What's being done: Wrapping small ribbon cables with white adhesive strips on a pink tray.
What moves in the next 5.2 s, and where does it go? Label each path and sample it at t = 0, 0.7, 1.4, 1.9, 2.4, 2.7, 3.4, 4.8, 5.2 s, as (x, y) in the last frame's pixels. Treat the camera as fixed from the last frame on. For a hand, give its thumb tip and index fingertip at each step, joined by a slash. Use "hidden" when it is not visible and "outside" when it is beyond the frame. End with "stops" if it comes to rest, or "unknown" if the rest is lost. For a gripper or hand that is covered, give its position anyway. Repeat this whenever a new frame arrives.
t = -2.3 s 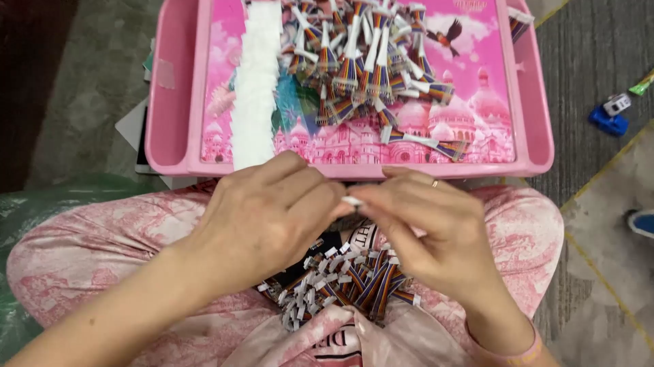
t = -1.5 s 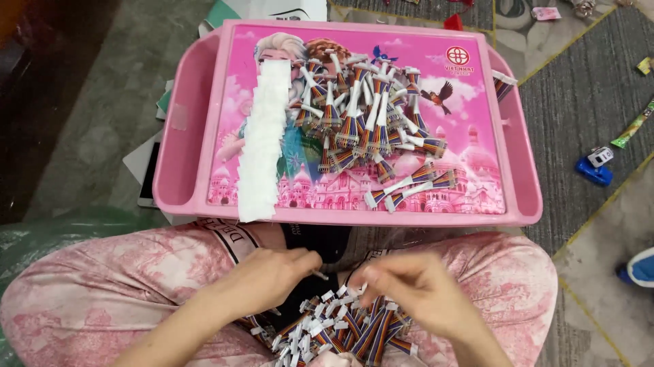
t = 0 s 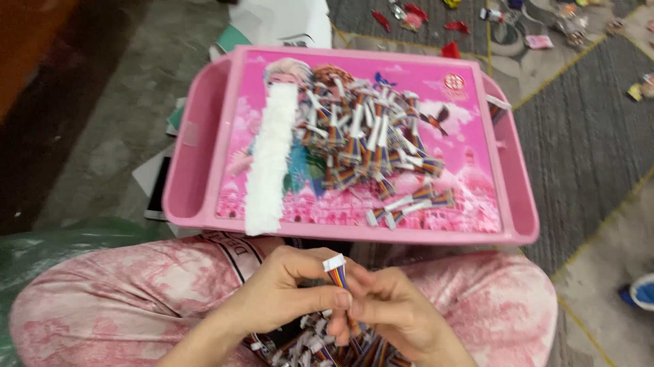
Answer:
rainbow ribbon cable: (342, 291) (330, 162) (329, 160) (328, 162) (325, 162) (324, 161) (320, 163) (308, 216) (303, 228)
left hand: (346, 302)/(360, 295) (255, 129)/(260, 124) (276, 119)/(281, 121) (277, 117)/(280, 117) (280, 123)/(278, 120) (283, 124)/(273, 125) (280, 130)/(278, 130) (303, 256)/(298, 251) (297, 241)/(286, 245)
right hand: (351, 309)/(336, 307) (332, 175)/(324, 167) (331, 174)/(325, 165) (329, 175)/(324, 166) (328, 175)/(323, 166) (327, 174)/(323, 164) (324, 175)/(321, 163) (320, 246)/(313, 224) (323, 260)/(306, 228)

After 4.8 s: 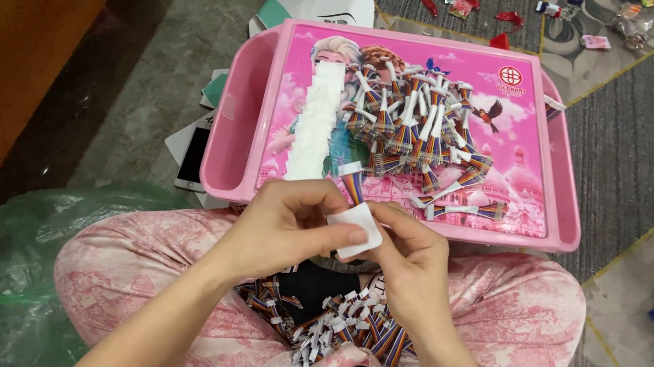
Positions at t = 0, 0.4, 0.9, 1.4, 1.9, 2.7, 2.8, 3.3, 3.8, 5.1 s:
rainbow ribbon cable: (357, 200) (356, 211) (352, 216) (376, 242) (362, 278) (367, 280) (364, 279) (368, 284) (472, 195) (474, 177)
white adhesive strip: (355, 229) (347, 222) (359, 229) (371, 245) (370, 271) (373, 284) (370, 282) (373, 287) hidden (474, 177)
left hand: (353, 240)/(348, 234) (352, 224)/(339, 227) (352, 215)/(336, 224) (348, 252)/(365, 289) (352, 296)/(363, 289) (362, 293)/(355, 284) (361, 288)/(356, 280) (366, 284)/(361, 275) (367, 252)/(365, 240) (361, 296)/(369, 299)
right hand: (365, 231)/(357, 208) (375, 247)/(358, 212) (367, 243)/(367, 233) (395, 245)/(394, 241) (381, 299)/(380, 291) (381, 295)/(377, 280) (387, 291)/(381, 280) (389, 293)/(379, 284) (468, 196)/(471, 191) (374, 304)/(360, 316)

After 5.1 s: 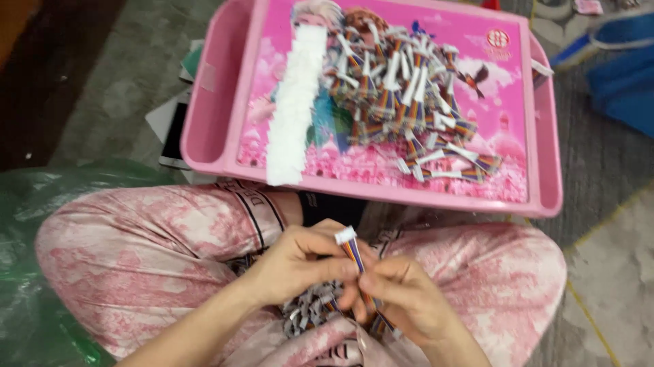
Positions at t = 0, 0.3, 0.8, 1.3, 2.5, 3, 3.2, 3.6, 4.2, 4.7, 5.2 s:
rainbow ribbon cable: (361, 269) (354, 268) (372, 179) (369, 177) (364, 179) (363, 178) (363, 178) (365, 178) (363, 176) (366, 181) (376, 183)
white adhesive strip: hidden hidden hidden hidden hidden hidden hidden hidden hidden (321, 181) (331, 203)
left hand: (351, 273)/(359, 276) (347, 272)/(350, 269) (266, 132)/(266, 129) (282, 106)/(277, 108) (291, 106)/(282, 103) (278, 103)/(278, 101) (292, 110)/(288, 111) (290, 113)/(291, 85) (280, 151)/(284, 143) (323, 193)/(313, 176) (318, 200)/(319, 209)
right hand: (365, 282)/(351, 294) (359, 279)/(343, 276) (375, 192)/(369, 181) (371, 191)/(366, 180) (366, 192)/(362, 181) (366, 193)/(362, 182) (365, 192)/(360, 182) (368, 190)/(361, 182) (364, 189)/(360, 180) (368, 197)/(356, 197) (382, 201)/(369, 189)

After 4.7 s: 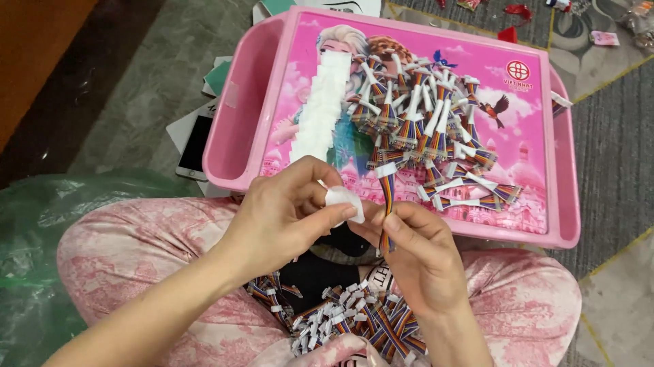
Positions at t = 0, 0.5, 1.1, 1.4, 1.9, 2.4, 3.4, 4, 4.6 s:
rainbow ribbon cable: (389, 204) (397, 205) (370, 205) (367, 205) (363, 234) (376, 254) (365, 256) (477, 172) (486, 135)
white adhesive strip: (345, 203) (355, 225) (367, 214) (364, 215) (369, 217) (376, 252) (367, 253) hidden hidden
left hand: (347, 214)/(338, 198) (342, 222)/(342, 230) (373, 215)/(362, 222) (372, 216)/(360, 224) (347, 232)/(369, 231) (367, 264)/(357, 262) (363, 251)/(334, 257) (380, 241)/(383, 161) (298, 182)/(299, 175)
right hand: (391, 219)/(379, 219) (405, 223)/(390, 211) (385, 232)/(373, 207) (388, 235)/(385, 217) (384, 253)/(385, 239) (388, 263)/(378, 247) (385, 263)/(375, 249) (486, 186)/(481, 177) (360, 316)/(361, 272)

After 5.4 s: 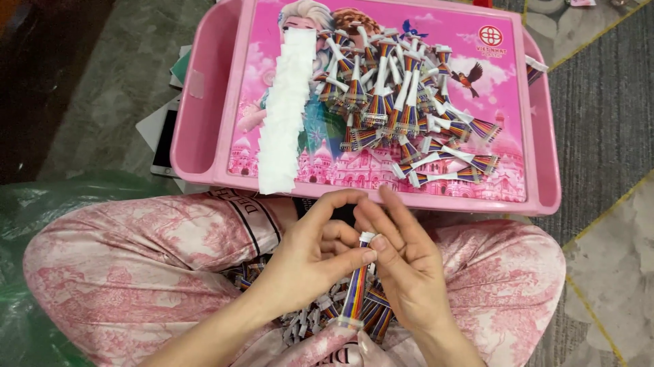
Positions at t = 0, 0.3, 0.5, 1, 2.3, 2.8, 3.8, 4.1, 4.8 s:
rainbow ribbon cable: (358, 281) (352, 261) (365, 247) (356, 257) (378, 168) (376, 169) (372, 171) stops
left hand: (368, 260)/(363, 197) (348, 240)/(361, 219) (354, 247)/(368, 203) (348, 258)/(373, 232) (265, 126)/(261, 124) (271, 129)/(264, 129) (283, 124)/(283, 122) (285, 127)/(287, 123) (291, 127)/(284, 128)
right hand: (375, 245)/(384, 189) (359, 257)/(341, 244) (367, 253)/(358, 242) (363, 268)/(344, 267) (380, 179)/(372, 168) (379, 178)/(372, 169) (375, 181)/(368, 171) stops

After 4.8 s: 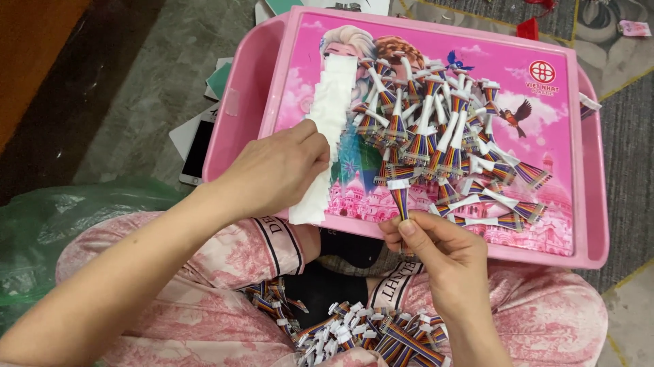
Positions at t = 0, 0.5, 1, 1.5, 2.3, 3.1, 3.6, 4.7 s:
rainbow ribbon cable: (404, 214) (403, 214) (404, 215) (383, 256) (369, 264) (359, 289) (385, 300) (373, 290)
white adhesive strip: hidden hidden (265, 257) (344, 286) (354, 283) (371, 269) (378, 296) (375, 290)
left hand: (323, 163)/(314, 162) (316, 176)/(325, 160) (247, 244)/(244, 241) (341, 299)/(333, 195) (368, 286)/(356, 293) (349, 323)/(359, 298) (363, 322)/(366, 315) (356, 297)/(364, 295)
right hand: (406, 227)/(398, 214) (406, 227)/(398, 212) (406, 227)/(399, 215) (389, 272)/(373, 270) (380, 303)/(363, 270) (382, 307)/(380, 297) (392, 312)/(385, 294) (385, 307)/(394, 300)

